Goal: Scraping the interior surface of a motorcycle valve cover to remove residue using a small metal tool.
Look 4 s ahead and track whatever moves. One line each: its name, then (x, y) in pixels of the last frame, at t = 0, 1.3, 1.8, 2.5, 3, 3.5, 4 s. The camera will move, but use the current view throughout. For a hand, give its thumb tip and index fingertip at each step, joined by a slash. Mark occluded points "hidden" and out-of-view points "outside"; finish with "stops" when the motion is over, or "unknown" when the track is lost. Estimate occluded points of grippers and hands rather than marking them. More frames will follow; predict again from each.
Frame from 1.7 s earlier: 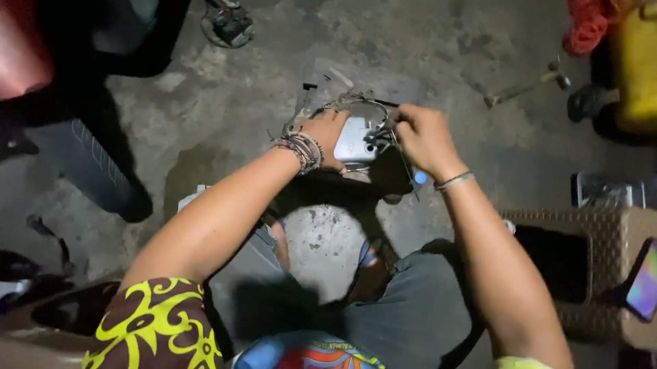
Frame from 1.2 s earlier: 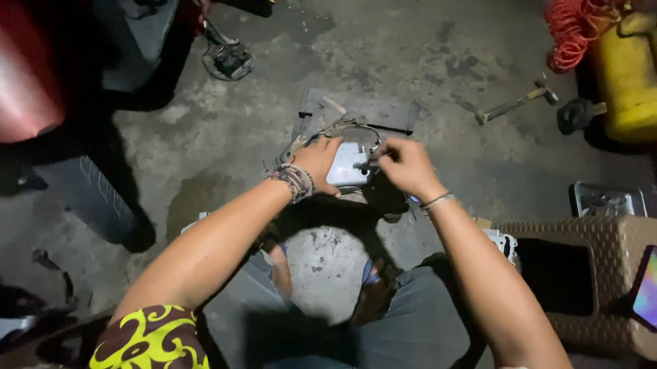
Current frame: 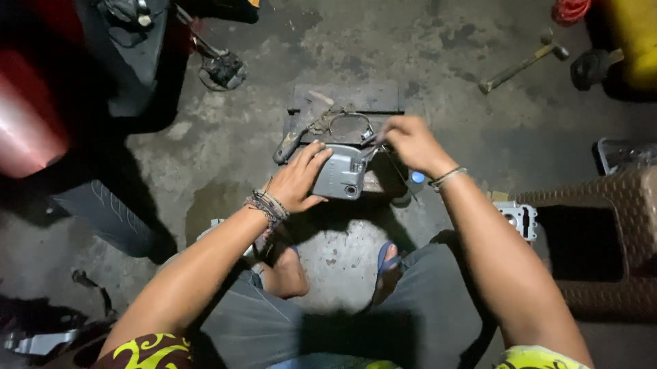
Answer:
small flat metal scraping tool: (374, 150) (372, 157) (356, 177) (379, 134) (374, 136) (357, 152) (366, 139)
right hand: (392, 137)/(382, 141) (388, 156)/(389, 154) (371, 168)/(374, 168) (397, 131)/(388, 128) (397, 138)/(391, 130) (366, 152)/(368, 154) (382, 138)/(376, 133)

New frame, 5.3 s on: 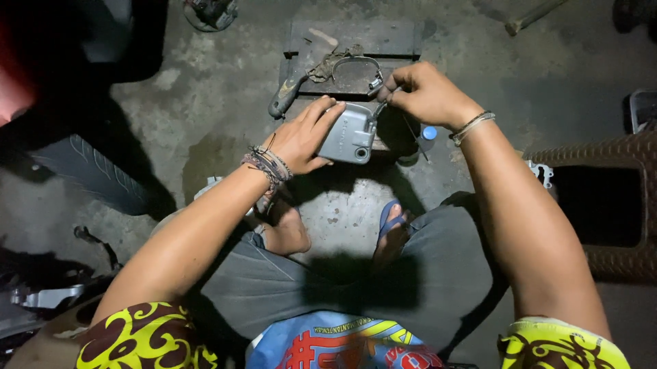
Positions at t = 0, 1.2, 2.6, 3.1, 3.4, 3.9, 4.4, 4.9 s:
small flat metal scraping tool: (380, 110) (398, 107) (396, 106) (390, 120) (390, 120) (390, 120) (390, 120) hidden
T-handle wrench: (410, 127) (410, 127) (410, 127) (391, 88) (396, 79) (397, 78) (395, 64) (379, 56)
right hand: (395, 96)/(388, 101) (414, 104)/(414, 103) (400, 111)/(413, 108) (397, 83)/(397, 87) (400, 79)/(399, 71) (412, 61)/(413, 53) (399, 62)/(404, 58) (382, 60)/(388, 55)

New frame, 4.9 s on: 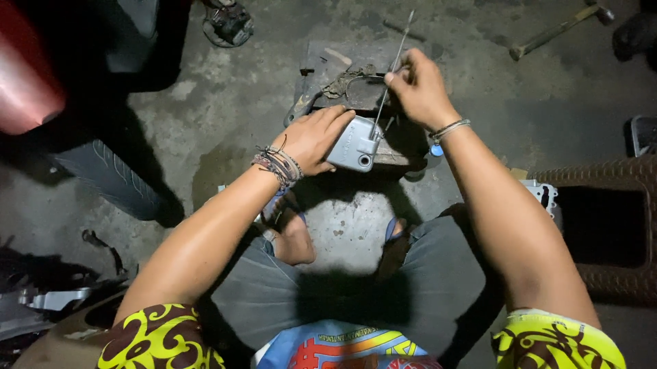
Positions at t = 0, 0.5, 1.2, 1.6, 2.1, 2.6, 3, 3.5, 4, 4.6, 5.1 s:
T-handle wrench: (392, 74) (406, 73) (403, 75) (411, 69) (396, 77) (398, 79) (406, 78) (409, 67) (409, 72) (402, 78) (401, 82)
right hand: (392, 78)/(398, 73) (405, 75)/(415, 71) (399, 78)/(406, 74) (406, 68)/(414, 66) (394, 77)/(399, 73) (394, 82)/(399, 80) (404, 76)/(412, 70) (404, 68)/(413, 62) (406, 72)/(414, 70) (404, 78)/(414, 76) (403, 81)/(411, 77)

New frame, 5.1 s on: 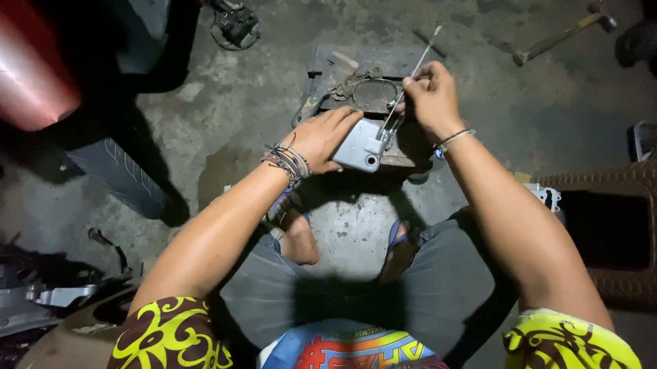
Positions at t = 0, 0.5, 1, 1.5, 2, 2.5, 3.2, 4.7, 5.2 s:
silver valve cover: (359, 145) (359, 144) (359, 144) (357, 140) (357, 138) (352, 132) (357, 133) (358, 122) (348, 122)
T-handle wrench: (410, 81) (409, 76) (412, 79) (400, 161) (442, 128) (441, 120) (441, 102) (423, 107) (436, 105)
left hand: (336, 166)/(360, 110) (335, 166)/(356, 109) (336, 167)/(357, 109) (340, 167)/(354, 107) (342, 166)/(352, 105) (332, 158)/(344, 98) (324, 153)/(352, 102) (334, 152)/(345, 94) (323, 153)/(340, 96)
right hand: (408, 82)/(416, 79) (406, 81)/(414, 77) (406, 85)/(414, 80) (397, 158)/(392, 149) (433, 111)/(438, 107) (436, 122)/(440, 126) (442, 108)/(445, 118) (423, 112)/(410, 122) (424, 100)/(422, 113)

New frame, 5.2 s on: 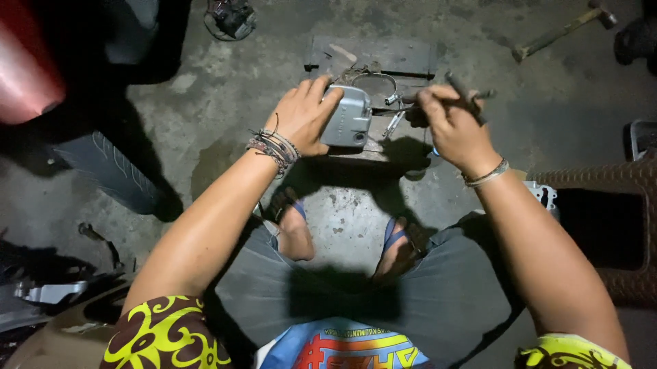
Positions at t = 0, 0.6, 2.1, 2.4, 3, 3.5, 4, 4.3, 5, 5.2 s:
silver valve cover: (346, 117) (349, 117) (349, 119) (352, 120) (354, 127) (363, 114) (366, 108) (365, 105) stops
T-handle wrench: (436, 100) (408, 130) (419, 102) hidden hidden hidden hidden hidden (425, 93) (425, 93)
dirty rag: (350, 75) (350, 75) (350, 75) (365, 71) (368, 73) (386, 112) (367, 136) (373, 123) (383, 121) (386, 121)
left hand: (321, 148)/(339, 90) (328, 149)/(344, 85) (335, 151)/(342, 91) (334, 144)/(343, 89) (325, 146)/(357, 100) (349, 139)/(367, 86) (355, 119)/(372, 86) (375, 132)/(372, 86) (363, 116)/(364, 83) (366, 116)/(365, 85)
right hand: (424, 95)/(422, 108) (393, 117)/(388, 124) (427, 104)/(433, 102) (387, 76)/(391, 60) (392, 71)/(394, 67) (423, 92)/(423, 94) (402, 92)/(402, 94) (404, 93)/(404, 89) (392, 119)/(390, 108) (391, 121)/(393, 118)

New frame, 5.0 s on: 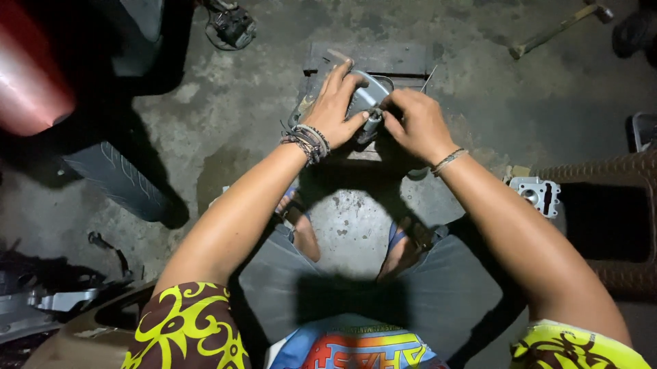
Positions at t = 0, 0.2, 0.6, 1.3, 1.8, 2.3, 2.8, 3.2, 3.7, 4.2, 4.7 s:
silver valve cover: (364, 100) (366, 101) (365, 100) (371, 96) (357, 112) (357, 111) (359, 112) (363, 113) (365, 115) (362, 106) (355, 106)
dirty rag: (382, 111) (382, 113) (383, 115) (403, 98) (389, 109) (394, 105) (380, 126) (392, 115) (386, 134) (372, 132) (367, 135)
left hand: (362, 115)/(363, 83) (366, 114)/(363, 84) (363, 114)/(365, 78) (352, 128)/(363, 72) (344, 138)/(355, 78) (343, 140)/(363, 83) (343, 143)/(364, 86) (344, 143)/(369, 86) (345, 141)/(372, 92) (345, 131)/(359, 77) (375, 141)/(345, 129)
right hand: (391, 117)/(389, 106) (390, 118)/(392, 115) (394, 125)/(391, 121) (363, 119)/(392, 107) (385, 125)/(386, 121) (393, 115)/(389, 101) (383, 137)/(375, 130) (398, 122)/(395, 113) (378, 141)/(381, 128) (380, 137)/(381, 129) (382, 133)/(383, 130)

